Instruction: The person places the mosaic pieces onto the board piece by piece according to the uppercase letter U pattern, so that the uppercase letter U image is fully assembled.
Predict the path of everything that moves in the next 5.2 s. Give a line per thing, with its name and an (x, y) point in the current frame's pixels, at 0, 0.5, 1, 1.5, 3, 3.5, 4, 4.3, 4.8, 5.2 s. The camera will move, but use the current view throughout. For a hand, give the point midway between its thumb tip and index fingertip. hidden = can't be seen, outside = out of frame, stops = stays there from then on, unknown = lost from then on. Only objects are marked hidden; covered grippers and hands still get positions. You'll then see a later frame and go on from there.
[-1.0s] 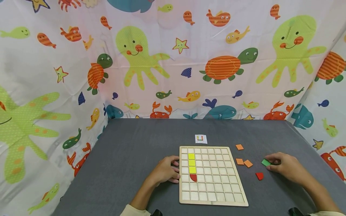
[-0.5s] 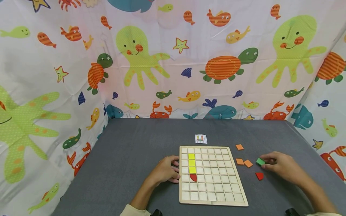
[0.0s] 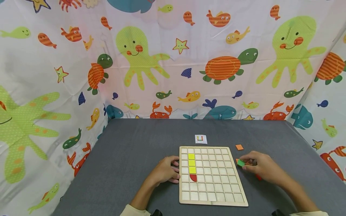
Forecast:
green square tile: (241, 163) (225, 166) (214, 171) (205, 175) (201, 178) stops
right hand: (240, 163) (224, 166) (214, 170) (205, 174) (204, 176) (218, 171) (237, 167) (249, 165) (267, 164) (274, 165)

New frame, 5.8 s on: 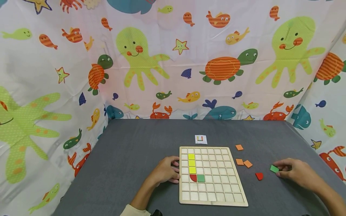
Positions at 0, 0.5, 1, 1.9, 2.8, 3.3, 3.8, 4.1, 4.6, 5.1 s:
green square tile: (275, 169) (266, 169) (248, 168) (220, 172) (209, 178) stops
right hand: (273, 168) (265, 168) (248, 169) (220, 172) (209, 177) (208, 177) (212, 175) (218, 174) (231, 173) (242, 173)

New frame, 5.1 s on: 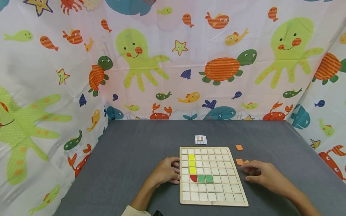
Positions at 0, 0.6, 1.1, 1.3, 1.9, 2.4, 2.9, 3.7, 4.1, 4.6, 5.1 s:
red quarter-circle tile: (259, 175) (259, 175) (259, 175) (259, 176) (259, 175) (254, 174) (236, 172) (218, 177) stops
right hand: (242, 173) (254, 171) (256, 172) (255, 173) (254, 173) (250, 171) (232, 172) (214, 175) (215, 175) (214, 176) (216, 173)

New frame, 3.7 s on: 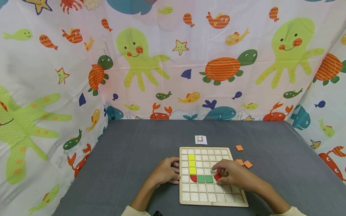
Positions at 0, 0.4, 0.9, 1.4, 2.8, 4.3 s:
orange square tile: (248, 164) (248, 164) (248, 164) (248, 164) (248, 165) (229, 167)
right hand: (214, 176) (215, 176) (214, 176) (216, 174) (245, 167) (228, 167)

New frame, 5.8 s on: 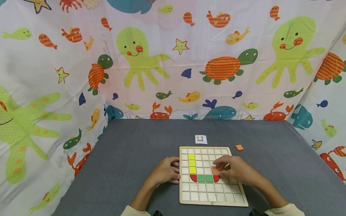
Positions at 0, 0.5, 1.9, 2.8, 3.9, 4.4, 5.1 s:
orange square tile: hidden hidden (240, 164) (239, 164) (230, 161) (221, 161) (215, 163)
right hand: (216, 169) (221, 166) (237, 162) (238, 163) (229, 159) (220, 160) (215, 161)

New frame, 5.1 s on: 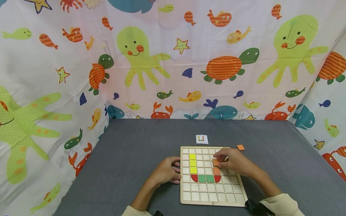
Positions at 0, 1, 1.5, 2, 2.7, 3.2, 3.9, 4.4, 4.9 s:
orange square tile: (241, 147) (241, 147) (241, 147) (241, 148) (240, 149) (239, 150) (228, 152) (220, 154) hidden
right hand: (216, 161) (221, 158) (232, 153) (239, 148) (241, 148) (240, 150) (228, 151) (220, 153) unknown

